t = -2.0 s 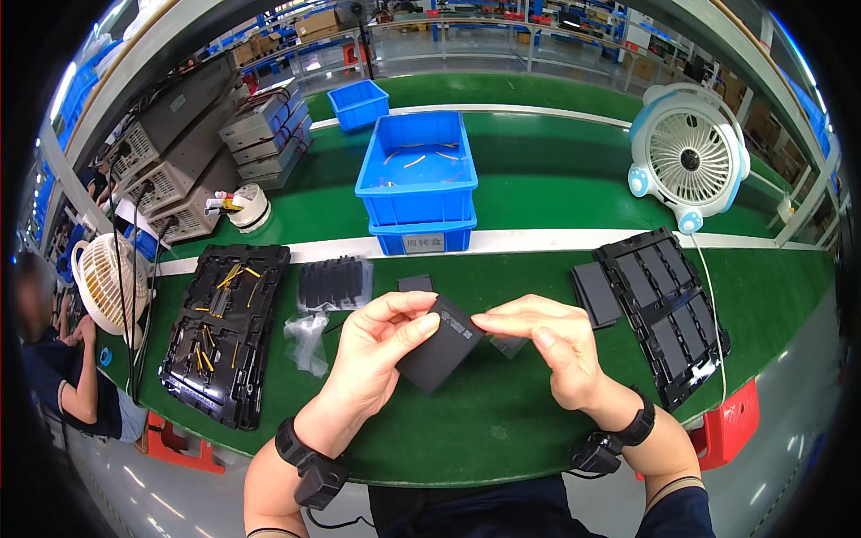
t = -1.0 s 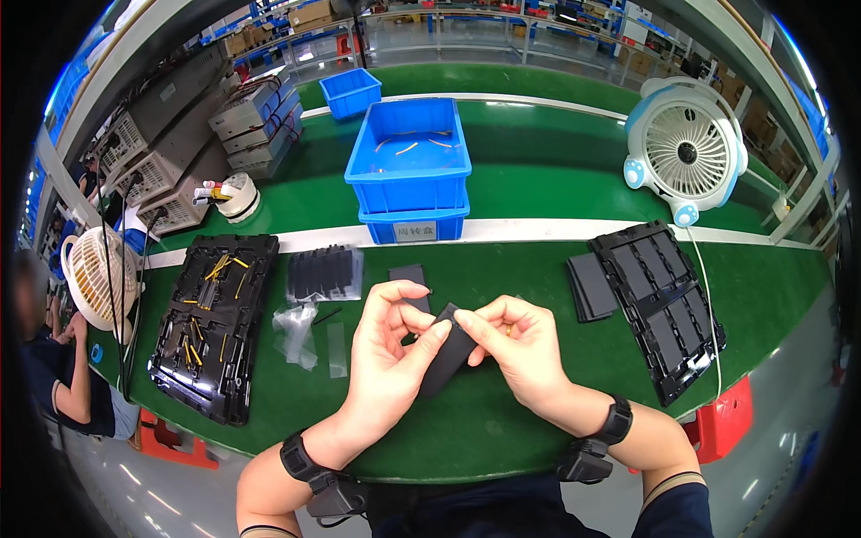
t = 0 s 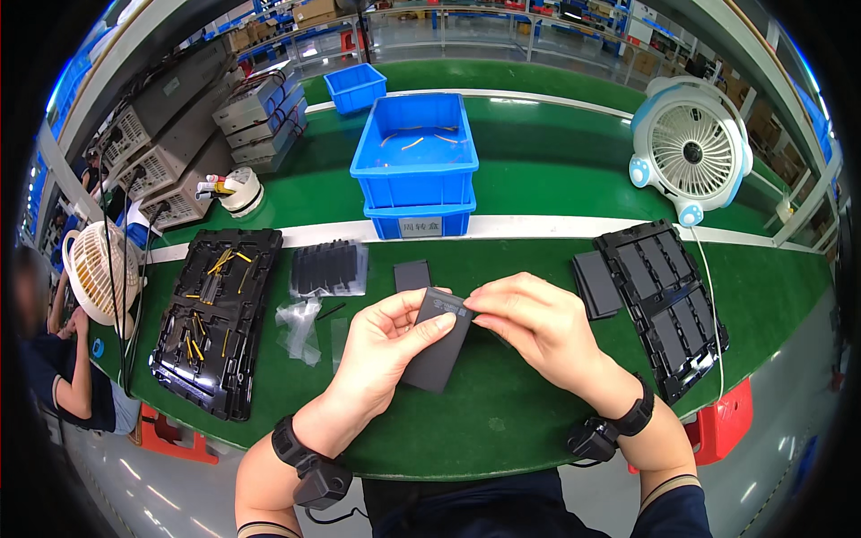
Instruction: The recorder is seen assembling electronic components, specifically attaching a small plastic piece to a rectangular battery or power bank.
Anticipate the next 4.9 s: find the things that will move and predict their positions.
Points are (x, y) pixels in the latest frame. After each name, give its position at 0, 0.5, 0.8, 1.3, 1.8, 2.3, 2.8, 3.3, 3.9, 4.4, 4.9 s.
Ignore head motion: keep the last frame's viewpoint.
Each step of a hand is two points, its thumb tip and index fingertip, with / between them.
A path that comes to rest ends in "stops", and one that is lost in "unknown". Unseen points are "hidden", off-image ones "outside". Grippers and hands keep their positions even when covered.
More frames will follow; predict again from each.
black rectangular battery: (437, 342) (438, 352) (431, 340) (447, 339) (443, 348) (439, 353) (446, 358) (447, 358) (444, 355) (451, 344) (453, 338)
left hand: (447, 318)/(450, 294) (449, 324)/(456, 304) (437, 311)/(442, 290) (451, 320)/(456, 292) (448, 319)/(463, 300) (440, 324)/(456, 305) (451, 329)/(469, 312) (450, 331)/(473, 323) (447, 328)/(468, 312) (460, 336)/(453, 271) (457, 330)/(459, 307)
right hand: (485, 321)/(478, 300) (498, 327)/(487, 309) (502, 333)/(489, 318) (482, 327)/(467, 304) (482, 342)/(480, 314) (472, 357)/(479, 313) (510, 303)/(502, 350) (489, 310)/(485, 361) (492, 309)/(480, 355) (479, 336)/(473, 298) (478, 317)/(461, 284)

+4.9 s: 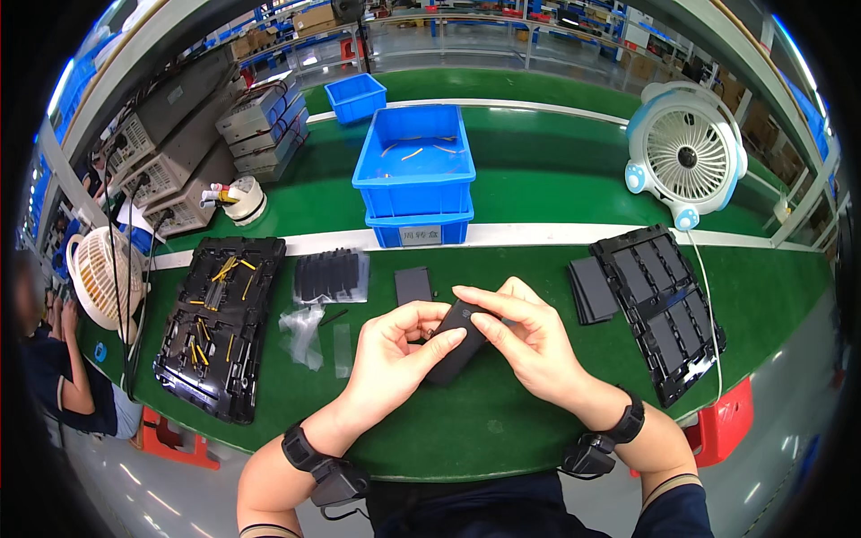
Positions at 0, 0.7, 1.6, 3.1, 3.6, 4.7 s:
black rectangular battery: (455, 343) (455, 329) (470, 305) (465, 349) (599, 302) (593, 279)
clear film with black adhesive strips: (526, 315) (526, 315) (526, 315) (526, 315) (526, 315) (546, 401)
left hand: (459, 335)/(460, 313) (449, 324)/(444, 297) (458, 337)/(466, 301) (440, 314)/(449, 308) (424, 306)/(438, 298) (483, 476)/(516, 426)
right hand: (479, 322)/(462, 290) (475, 330)/(465, 299) (490, 308)/(467, 295) (474, 327)/(466, 309) (598, 279)/(590, 259) (582, 308)/(607, 255)

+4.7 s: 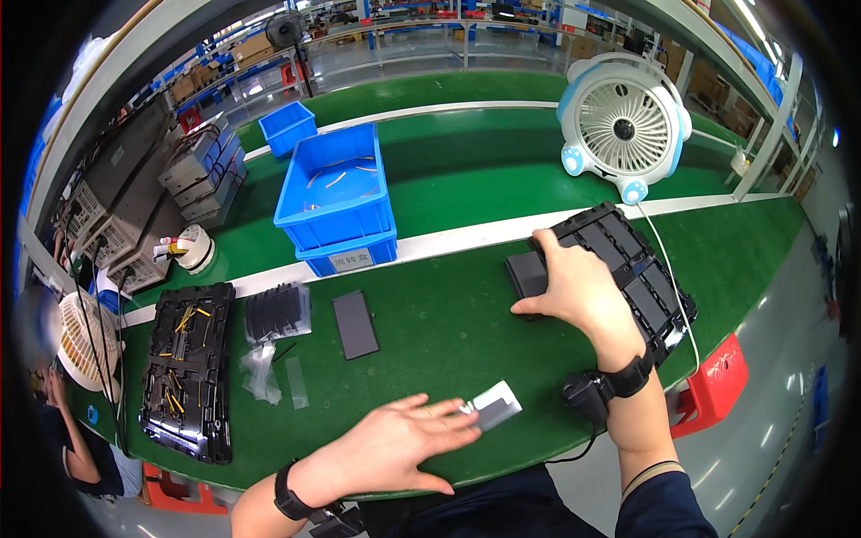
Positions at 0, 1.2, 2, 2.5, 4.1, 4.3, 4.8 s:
black rectangular battery: (355, 324) (355, 324) (355, 324) (355, 324) (387, 361) (385, 362) (385, 354)
clear film with black adhesive strips: (490, 408) (416, 398) (408, 404) (459, 405) (457, 412) stops
left hand: (451, 484)/(475, 432) (420, 393)/(417, 354) (407, 386)/(404, 370) (295, 352)/(291, 332) (393, 345)/(395, 336) (391, 345)/(392, 338) (384, 327)/(386, 320)
right hand: (527, 304)/(547, 246) (429, 393)/(418, 392) (427, 384)/(414, 383) (471, 378)/(463, 365) (407, 351)/(403, 338) (404, 352)/(401, 335) (400, 341)/(398, 328)

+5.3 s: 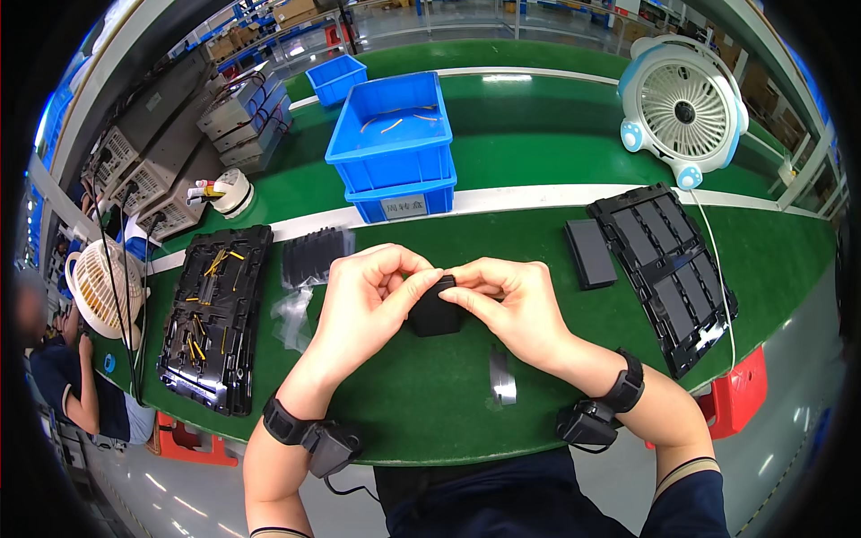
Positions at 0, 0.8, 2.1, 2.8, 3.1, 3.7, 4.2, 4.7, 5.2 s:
black rectangular battery: (435, 308) (439, 307) (441, 328) (444, 314) (453, 305) (448, 322) stops
small black plastic strip: (445, 280) (442, 273) (447, 292) (447, 278) (459, 265) (464, 287) stops
left hand: (432, 274)/(424, 280) (420, 266)/(422, 270) (431, 291)/(422, 292) (429, 284)/(430, 268) (444, 297)/(444, 264) (441, 313)/(451, 278) (443, 309)/(449, 271) stops
right hand: (448, 294)/(447, 280) (457, 288)/(457, 269) (456, 305)/(459, 272) (459, 294)/(455, 270) (474, 283)/(468, 262) (495, 301)/(475, 285) (484, 302)/(486, 288) (486, 297)/(489, 285) (486, 294)/(489, 284)

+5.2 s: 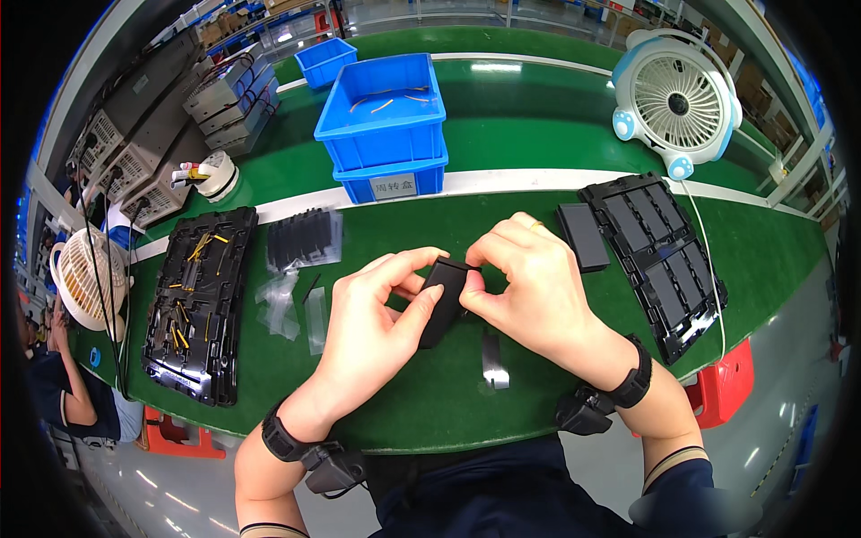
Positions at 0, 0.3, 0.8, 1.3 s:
small black plastic strip: (455, 262) (449, 262) (457, 271) (503, 212)
right hand: (479, 275)/(482, 264) (474, 276)/(471, 261) (482, 282)/(482, 273) (512, 232)/(509, 212)

